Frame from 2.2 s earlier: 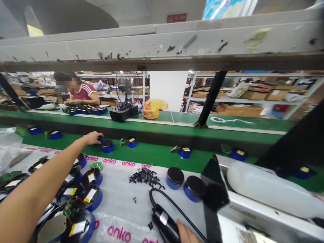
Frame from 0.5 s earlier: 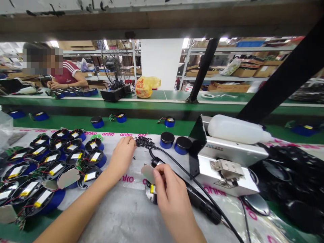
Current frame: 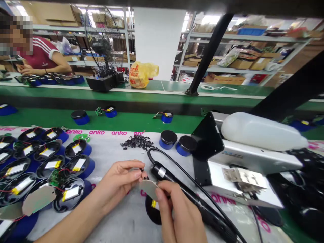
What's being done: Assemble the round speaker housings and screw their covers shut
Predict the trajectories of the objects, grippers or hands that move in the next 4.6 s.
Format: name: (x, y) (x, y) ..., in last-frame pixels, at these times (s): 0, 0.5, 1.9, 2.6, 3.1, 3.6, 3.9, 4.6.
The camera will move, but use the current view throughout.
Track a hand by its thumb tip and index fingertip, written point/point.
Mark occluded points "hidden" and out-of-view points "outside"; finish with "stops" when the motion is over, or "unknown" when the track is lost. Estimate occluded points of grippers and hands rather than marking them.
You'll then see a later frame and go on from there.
round blue speaker housing: (154, 209) (154, 209) (156, 205) (159, 208) (161, 209) (155, 206) (151, 206) (156, 206)
round grey-backed circuit board: (150, 190) (151, 192) (167, 206) (170, 226) (172, 219) (162, 202) (156, 204) (158, 204)
left hand: (145, 171)/(144, 165) (145, 178)/(143, 174) (162, 237)/(168, 186) (164, 202)/(168, 189) (165, 199)/(167, 191) (165, 200)/(168, 187) (156, 221)/(164, 188) (160, 198)/(167, 189)
right hand: (161, 191)/(155, 192) (160, 192)/(155, 184) (169, 215)/(165, 191) (170, 233)/(167, 207) (169, 229)/(170, 202) (169, 212)/(157, 194) (171, 219)/(152, 203) (167, 215)/(157, 199)

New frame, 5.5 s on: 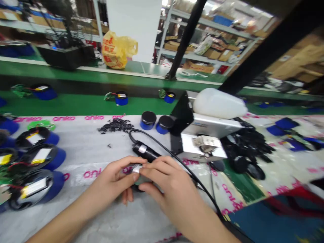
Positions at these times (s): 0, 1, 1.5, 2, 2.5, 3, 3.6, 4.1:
round black cover: hidden (238, 177) (164, 191) (144, 194) (158, 184) (158, 185) (138, 182) (137, 182)
left hand: (143, 173)/(144, 162) (146, 174)/(140, 161) (144, 180)/(145, 166) (144, 177)/(148, 168) (146, 179)/(147, 167) (145, 178)/(144, 168) (131, 184)/(144, 166) (126, 184)/(138, 168)
right hand: (141, 183)/(138, 176) (247, 177)/(234, 158) (171, 196)/(165, 174) (156, 195)/(141, 181) (156, 200)/(151, 195) (157, 197)/(153, 180) (141, 197)/(132, 169) (143, 193)/(130, 171)

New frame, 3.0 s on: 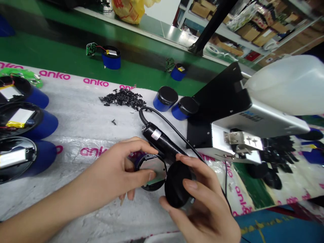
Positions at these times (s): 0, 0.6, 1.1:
round black cover: (179, 184) (151, 175) (149, 173)
left hand: (159, 171)/(157, 157) (142, 175)/(158, 155) (135, 174)/(153, 157)
right hand: (171, 194)/(181, 183) (152, 192)/(145, 159) (154, 186)/(141, 159)

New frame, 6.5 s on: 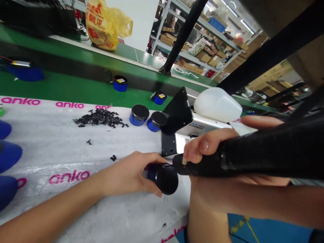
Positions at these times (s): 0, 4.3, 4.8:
round blue speaker housing: (162, 178) (128, 130) (128, 130)
round blue speaker housing: hidden outside (57, 183)
round black cover: (167, 180) (128, 126) (128, 126)
left hand: (165, 196)/(171, 167) outside (69, 185)/(87, 138)

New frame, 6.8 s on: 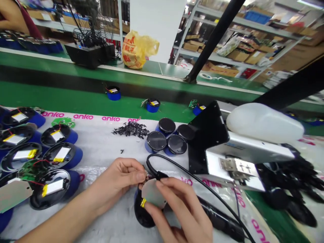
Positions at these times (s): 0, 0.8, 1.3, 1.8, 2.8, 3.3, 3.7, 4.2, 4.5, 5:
round blue speaker housing: (146, 209) (146, 207) (146, 206) (168, 227) (162, 227) stops
white plastic glue bottle: (263, 122) (263, 122) (263, 122) (263, 122) (263, 122) (276, 175) outside outside (276, 183) (263, 122)
round grey-backed circuit board: (153, 194) (163, 207) (169, 216) (188, 241) (163, 214) (153, 204) (152, 205) (154, 205) (152, 204) (155, 209)

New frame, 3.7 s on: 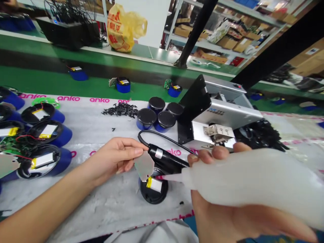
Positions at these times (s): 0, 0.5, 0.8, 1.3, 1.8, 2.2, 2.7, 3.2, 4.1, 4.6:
white plastic glue bottle: (253, 179) (250, 173) (245, 131) (240, 86) (240, 89) stops
round grey-backed circuit board: (144, 165) (145, 165) (144, 166) (147, 169) (153, 169) (169, 184) (166, 204) (167, 201) (158, 184) (154, 182)
left hand: (149, 151)/(148, 152) (150, 150)/(148, 152) (148, 148)/(147, 150) (148, 151)/(148, 152) (157, 160)/(159, 153) (152, 204)/(164, 169) (149, 195)/(164, 166) (157, 181)/(164, 168) (154, 187)/(162, 169) (153, 190)/(165, 165)

